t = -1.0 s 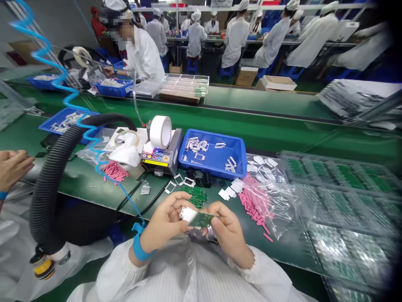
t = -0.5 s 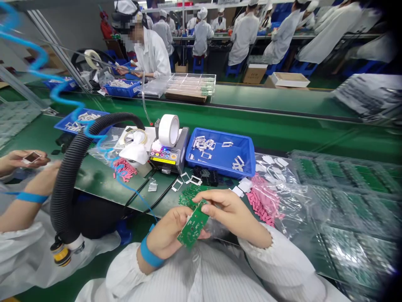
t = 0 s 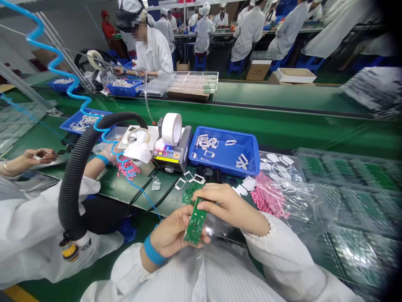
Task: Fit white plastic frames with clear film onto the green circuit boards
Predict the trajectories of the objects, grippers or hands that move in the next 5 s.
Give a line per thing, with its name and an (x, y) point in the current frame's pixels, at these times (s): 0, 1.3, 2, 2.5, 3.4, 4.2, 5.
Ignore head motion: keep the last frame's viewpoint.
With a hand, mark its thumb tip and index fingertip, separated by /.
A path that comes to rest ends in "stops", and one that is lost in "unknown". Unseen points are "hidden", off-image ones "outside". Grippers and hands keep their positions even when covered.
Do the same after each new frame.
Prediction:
green circuit board with white frame: (197, 221) (256, 126) (281, 133) stops
white plastic frame: (199, 179) (199, 179) (189, 206) (193, 230) (95, 239) (132, 237) (197, 265)
small dark glossy panel: hidden hidden hidden hidden (136, 225) (117, 279) (204, 235)
left hand: (188, 215)/(200, 216) (176, 194)/(177, 196) (183, 204)/(192, 206) (191, 210)/(204, 218) (94, 243)/(94, 234) (124, 231)/(143, 230) (192, 285)/(216, 268)
right hand: (196, 203)/(193, 207) (250, 122)/(253, 121) (190, 206)/(190, 206) (230, 184)/(233, 185) (133, 238)/(126, 229) (119, 287)/(107, 268) (212, 218)/(210, 228)

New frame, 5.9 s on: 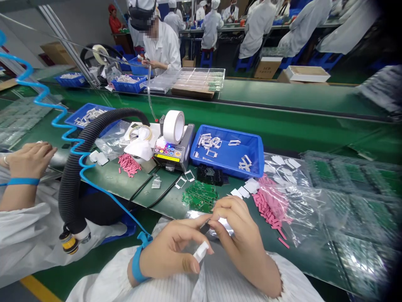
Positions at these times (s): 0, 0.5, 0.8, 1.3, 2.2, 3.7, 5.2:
white plastic frame: (201, 252) (200, 245) (195, 224) (195, 226) (186, 248) (183, 211) (191, 207)
small dark glossy panel: (205, 227) (203, 224) (206, 214) (208, 219) (203, 220) (198, 206) (191, 207)
left hand: (203, 272)/(219, 258) (204, 258)/(216, 251) (191, 210)/(204, 227) (189, 208)/(206, 229) (177, 249)/(204, 253) (176, 196)/(192, 213) (182, 201)/(197, 200)
right hand: (215, 217)/(213, 223) (211, 214)/(208, 220) (220, 225)/(216, 231) (208, 238)/(209, 209) (208, 220)/(209, 222) (223, 219)/(224, 227) (221, 208)/(223, 187)

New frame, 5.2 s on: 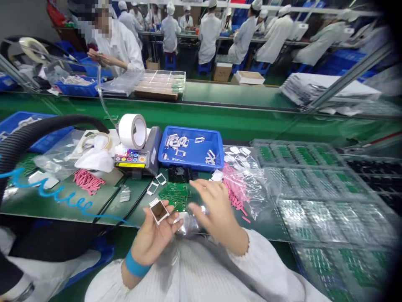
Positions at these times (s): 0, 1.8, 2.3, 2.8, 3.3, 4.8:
white plastic frame: (159, 211) hidden (161, 227) (167, 210) (165, 205) (164, 217)
small dark glossy panel: (159, 211) hidden (161, 227) (167, 210) hidden hidden
small white sheet: (217, 177) (174, 211) (180, 219) (172, 212) (165, 205) (162, 216)
right hand: (186, 204)/(188, 183) (177, 213)/(179, 214) (190, 220)/(179, 209) (187, 206)/(176, 191) (166, 212)/(160, 208) (181, 211)/(177, 218)

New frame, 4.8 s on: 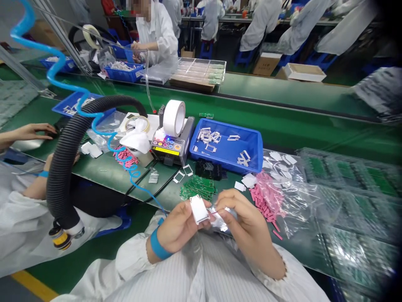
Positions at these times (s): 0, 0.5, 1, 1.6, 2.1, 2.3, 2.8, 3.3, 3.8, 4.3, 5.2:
white plastic frame: (199, 210) (196, 207) (195, 198) (160, 215) (90, 238) (90, 235) (166, 204) (178, 203) (168, 199) (179, 206) (187, 223)
small dark glossy panel: hidden hidden hidden hidden hidden hidden (167, 205) (178, 204) (168, 199) hidden hidden
small white sheet: (199, 209) (196, 206) (195, 198) (160, 215) hidden hidden hidden hidden hidden (179, 205) hidden
pink rubber strip: (214, 212) (199, 216) (202, 202) hidden hidden hidden hidden hidden hidden (187, 207) hidden
green circuit board: hidden hidden hidden hidden hidden hidden hidden hidden hidden (204, 192) (199, 217)
left hand: (189, 200)/(209, 205) (186, 199)/(202, 200) (188, 196)/(197, 186) (154, 222)/(157, 211) (79, 242)/(82, 229) (87, 239)/(85, 226) (163, 205)/(171, 197) (175, 209)/(181, 194) (166, 197)/(170, 192) (183, 208)/(184, 195) (188, 212)/(204, 218)
right hand: (219, 209)/(215, 215) (209, 208)/(203, 213) (198, 205)/(200, 197) (166, 195)/(172, 193) (167, 157)/(173, 164) (163, 160)/(170, 168) (168, 217)/(172, 225) (186, 197)/(189, 206) (183, 219)/(181, 194) (208, 184)/(206, 185) (211, 206)/(208, 205)

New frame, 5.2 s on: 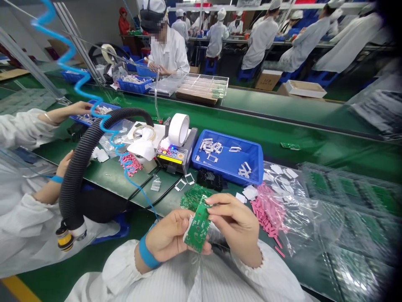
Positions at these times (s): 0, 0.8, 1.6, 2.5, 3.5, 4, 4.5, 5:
white plastic frame: (188, 230) (184, 237) hidden hidden hidden hidden hidden hidden
green circuit board: (199, 225) (192, 230) (254, 141) (299, 153) stops
white plastic frame: hidden hidden hidden (236, 149) (192, 235) (154, 221) (87, 250) (118, 246)
small dark glossy panel: hidden hidden hidden hidden hidden (231, 192) (91, 248) (131, 240)
left hand: (189, 219)/(204, 226) (184, 230)/(200, 228) (201, 196)/(203, 188) (181, 209)/(182, 205) (194, 223)/(200, 224) (151, 217)/(158, 211) (83, 247)/(88, 233) unknown
right hand: (211, 213)/(208, 213) (200, 217)/(195, 219) (255, 153)/(257, 151) (231, 150)/(232, 145) (230, 192)/(227, 182) (225, 196)/(224, 188) (86, 257)/(85, 252) (87, 271)/(88, 264)

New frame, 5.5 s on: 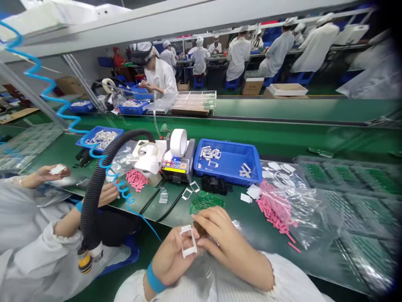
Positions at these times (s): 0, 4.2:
white plastic frame: (188, 241) (179, 209)
small dark glossy panel: (200, 228) (186, 200)
left hand: (180, 234)/(193, 235) (174, 207)/(185, 208)
right hand: (198, 237)/(191, 220) (217, 148)/(210, 136)

